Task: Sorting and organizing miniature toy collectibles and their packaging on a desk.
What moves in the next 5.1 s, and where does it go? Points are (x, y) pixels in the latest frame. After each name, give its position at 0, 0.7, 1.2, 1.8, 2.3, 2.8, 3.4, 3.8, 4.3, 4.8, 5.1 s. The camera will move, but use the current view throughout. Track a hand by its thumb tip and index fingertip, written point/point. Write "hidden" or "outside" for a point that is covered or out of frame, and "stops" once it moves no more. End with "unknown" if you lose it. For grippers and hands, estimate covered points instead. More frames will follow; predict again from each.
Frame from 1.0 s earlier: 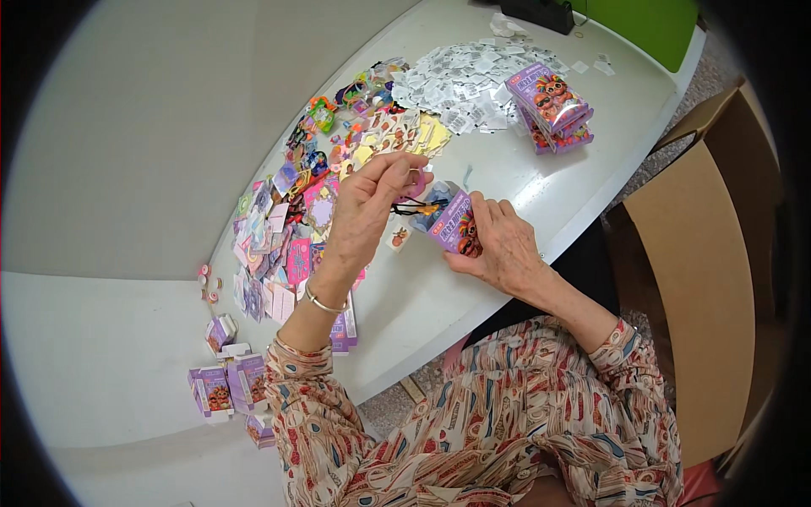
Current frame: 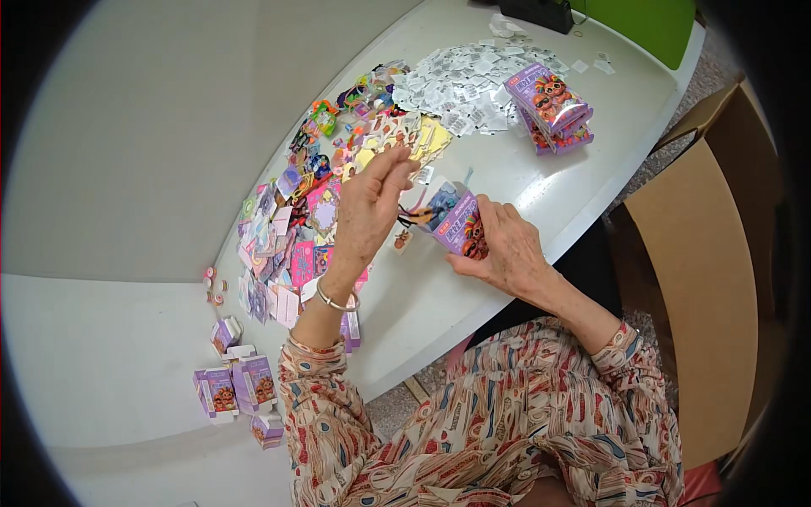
purple toy box: (459, 223) (470, 212) (479, 209) (486, 214) (494, 201) (476, 206) (476, 214) (487, 223) (493, 232) (500, 242) (496, 234)
black cord with yellow pendant: (417, 217) (424, 215) (405, 201) (444, 205) (449, 203) (424, 200) (457, 200) hidden hidden hidden hidden
curved pink toy piece: (417, 203) (410, 215) (387, 200) (418, 209) (401, 218) (386, 227) stops
left hand: (404, 168)/(406, 151) (403, 199)/(408, 194) (383, 183)/(388, 185) (404, 213)/(403, 182) (456, 219)/(460, 211) (402, 180)/(413, 168) (451, 205)/(449, 191) (471, 225)/(470, 206) (458, 236)/(453, 212) (482, 249)/(483, 218) (484, 234)/(484, 213)
right hand: (456, 259)/(480, 198) (465, 251)/(488, 192) (480, 249)/(491, 185) (494, 253)/(452, 202) (510, 221)/(465, 194) (474, 236)/(492, 173) (470, 243)/(492, 175) (472, 244)/(498, 184) (481, 251)/(502, 194) (478, 264)/(505, 207) (482, 256)/(504, 196)

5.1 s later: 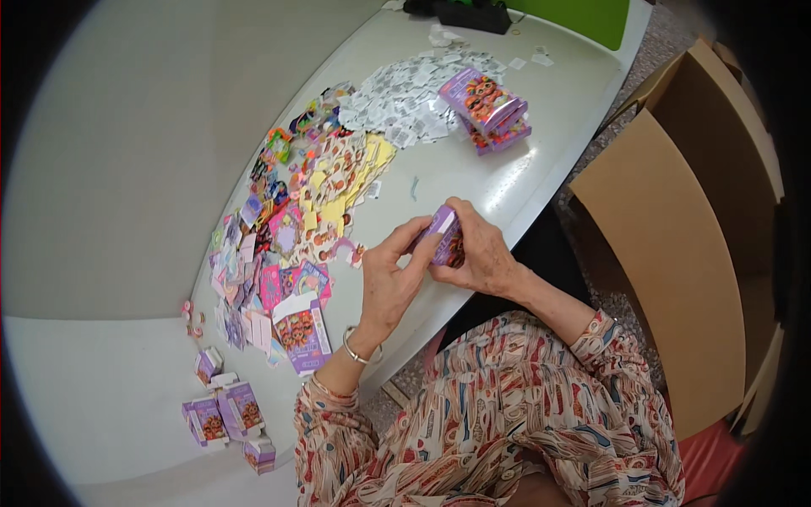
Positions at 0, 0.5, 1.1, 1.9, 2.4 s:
purple toy box: (445, 237) (444, 240) (452, 237) (452, 237) (453, 176)
left hand: (432, 239)/(431, 219) (432, 237)/(429, 219) (439, 258)/(441, 221) (440, 265)/(431, 233) (344, 304)/(308, 285)
right hand: (436, 261)/(447, 200) (435, 263)/(445, 203) (434, 267)/(450, 203) (441, 263)/(455, 196) (448, 198)/(452, 138)

